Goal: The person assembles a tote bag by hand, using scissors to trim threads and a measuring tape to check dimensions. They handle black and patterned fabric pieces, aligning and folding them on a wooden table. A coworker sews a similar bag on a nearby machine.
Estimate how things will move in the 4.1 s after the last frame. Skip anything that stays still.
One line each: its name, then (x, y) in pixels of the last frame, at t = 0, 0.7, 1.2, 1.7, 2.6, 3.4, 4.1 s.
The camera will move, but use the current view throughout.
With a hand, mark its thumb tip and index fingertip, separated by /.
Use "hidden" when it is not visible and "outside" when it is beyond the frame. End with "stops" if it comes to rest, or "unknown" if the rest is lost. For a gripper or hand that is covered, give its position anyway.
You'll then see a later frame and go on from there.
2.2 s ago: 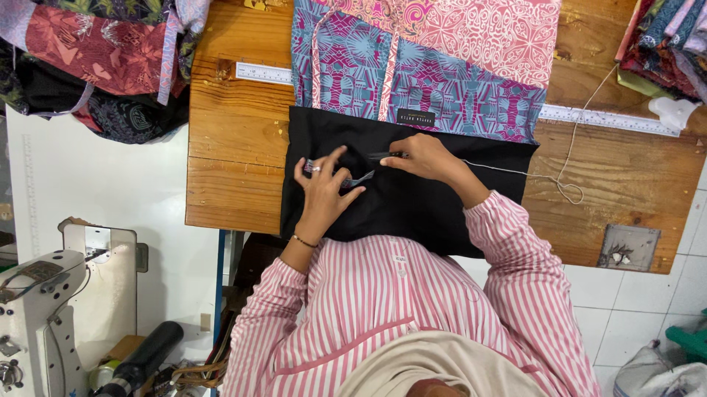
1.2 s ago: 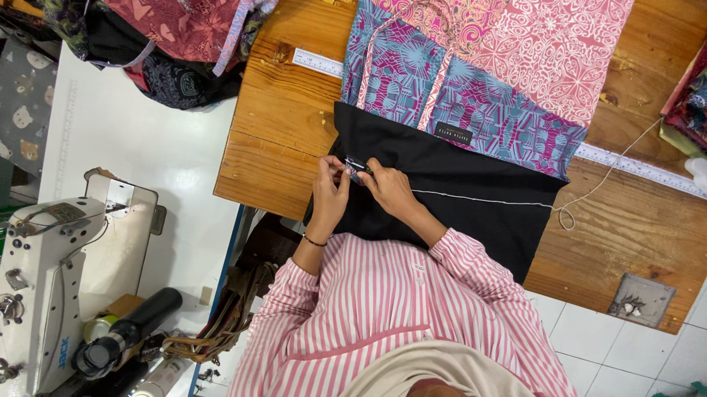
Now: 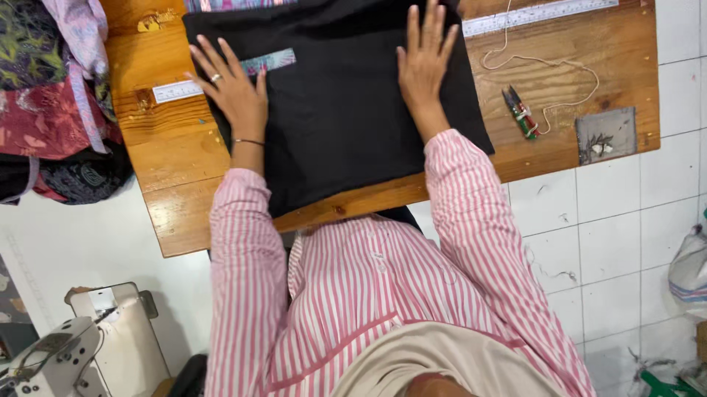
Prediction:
pink and blue patterned tote bag with black lining: (326, 50) (337, 4) (401, 136) outside (362, 76) (350, 70) (354, 73)
left hand: (264, 73)/(230, 42) (477, 105)/(501, 87) outside outside (315, 196)/(276, 167) (245, 124)/(242, 125) (384, 104)/(381, 89)
right hand: (385, 59)/(403, 22) (483, 114)/(498, 117) (613, 124)/(618, 92) outside (415, 164)/(420, 134) (465, 55)/(469, 48) (513, 126)/(528, 110)

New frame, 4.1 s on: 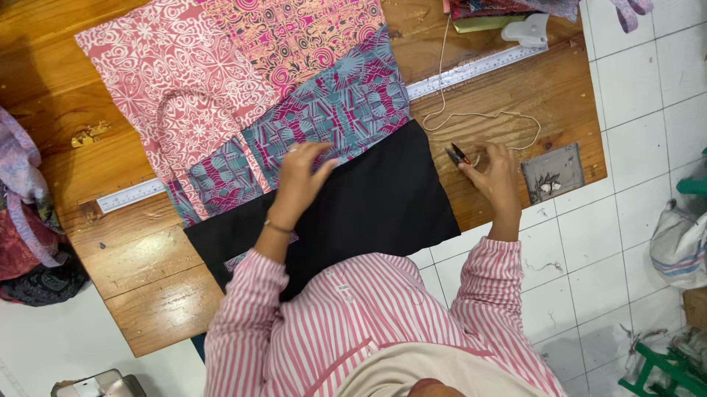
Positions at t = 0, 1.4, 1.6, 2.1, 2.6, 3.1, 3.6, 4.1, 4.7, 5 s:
green thread snips on a string: (463, 161) (405, 140) (404, 140) (405, 140) (408, 135) (361, 155) (383, 120) (359, 160) (369, 150) (359, 156)
left hand: (331, 163)/(326, 149) (386, 145)/(377, 146) (386, 145)/(379, 145) (388, 144)/(380, 146) (382, 135)/(373, 134) (342, 172)/(333, 159) (344, 160)/(336, 159) (347, 160)/(337, 160) (338, 137)/(335, 141) (326, 126)/(324, 132)
right hand: (463, 160)/(474, 144) (396, 148)/(414, 148) (397, 147)/(415, 148) (398, 148)/(418, 149) (404, 140)/(422, 144) (354, 161)/(362, 147) (370, 134)/(370, 138) (360, 163)/(377, 166) (369, 153)/(385, 159) (361, 160)/(379, 164)

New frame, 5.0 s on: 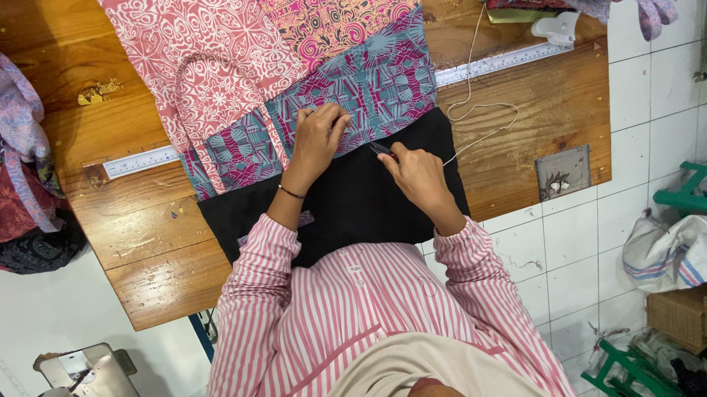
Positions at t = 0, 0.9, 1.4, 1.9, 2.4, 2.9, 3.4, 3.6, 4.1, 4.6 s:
green thread snips on a string: (384, 152) (380, 153) (384, 137) (377, 135) (369, 143) (386, 147) (387, 153) stops
left hand: (348, 118)/(345, 124) (364, 154)/(354, 152) (365, 153)/(355, 151) (364, 153)/(355, 150) (364, 154)/(356, 146) (366, 152)/(356, 151) stops
right hand: (380, 155)/(396, 160) (376, 154)/(394, 160) (373, 147)/(385, 140) (375, 142)/(382, 130) (369, 150)/(374, 139) (379, 154)/(398, 149) (379, 158)/(398, 160) stops

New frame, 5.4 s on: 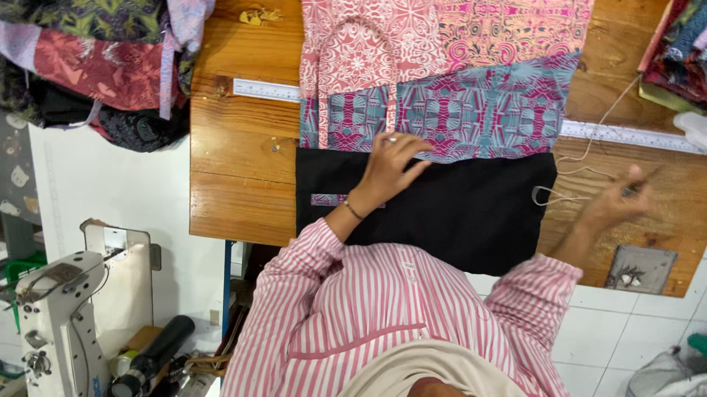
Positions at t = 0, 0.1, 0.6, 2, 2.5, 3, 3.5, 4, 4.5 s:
green thread snips on a string: (635, 185) (659, 197) (542, 166) (339, 154) (583, 151) (705, 265) (612, 185) (376, 164) (410, 158)
left hand: (421, 161)/(420, 148) (362, 144)/(359, 139) (312, 118)/(302, 122) (320, 117)/(321, 123) (164, 83)/(111, 76) (358, 143)/(348, 144) (329, 130)/(326, 113) (347, 157)/(340, 153) (302, 112)/(308, 132)
right hand: (629, 163)/(630, 169) (642, 185)/(648, 187) (527, 159)/(532, 155) (335, 162)/(352, 156) (590, 133)/(593, 132) outside (598, 176)/(606, 182) (368, 168)/(381, 167) (398, 160)/(410, 165)

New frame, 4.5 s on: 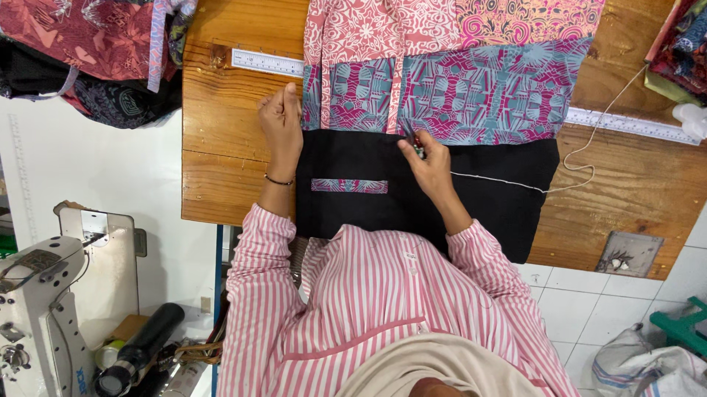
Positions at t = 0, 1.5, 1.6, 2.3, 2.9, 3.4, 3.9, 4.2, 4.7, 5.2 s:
pink and blue patterned tote bag with black lining: (435, 110) (431, 116) (431, 116) (431, 109) (433, 106) (434, 105) (432, 110) (432, 110) (436, 70) (393, 111)
green thread snips on a string: (414, 140) (389, 185) (390, 185) (350, 179) (340, 181) (342, 174) (483, 195) (614, 214) stops
left hand: (303, 88)/(309, 110) (381, 196)/(374, 195) (381, 197)/(375, 194) (329, 185)/(322, 182) (326, 181)/(316, 176) (326, 180)/(317, 172) (291, 166)/(275, 144) (352, 147)/(334, 99) (325, 148)/(303, 119) (200, 104)/(179, 89)
right hand: (402, 142)/(413, 147) (392, 190)/(408, 182) (390, 189)/(406, 182) (349, 184)/(363, 183) (342, 185)/(357, 185) (353, 173)/(364, 174) unknown

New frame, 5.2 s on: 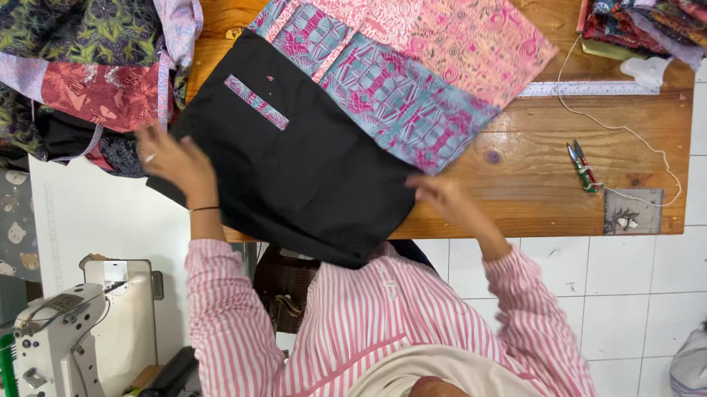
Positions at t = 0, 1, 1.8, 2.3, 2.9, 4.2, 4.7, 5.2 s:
pink and blue patterned tote bag with black lining: (359, 116) (325, 154) (348, 175) (433, 66) (372, 139) (431, 253) (581, 394) (483, 387)
left hand: (198, 142)/(179, 131) (356, 119)/(357, 122) (294, 157)/(320, 149) (447, 137)/(467, 133) (260, 104)/(247, 79) (221, 166)/(207, 164) (503, 247)/(485, 227) (462, 284)/(457, 284)
right hand: (416, 199)/(411, 188) (364, 250)/(349, 247) (400, 143)/(395, 146) (437, 57)/(427, 58) (458, 123)/(448, 116) (621, 286)/(620, 273) outside outside

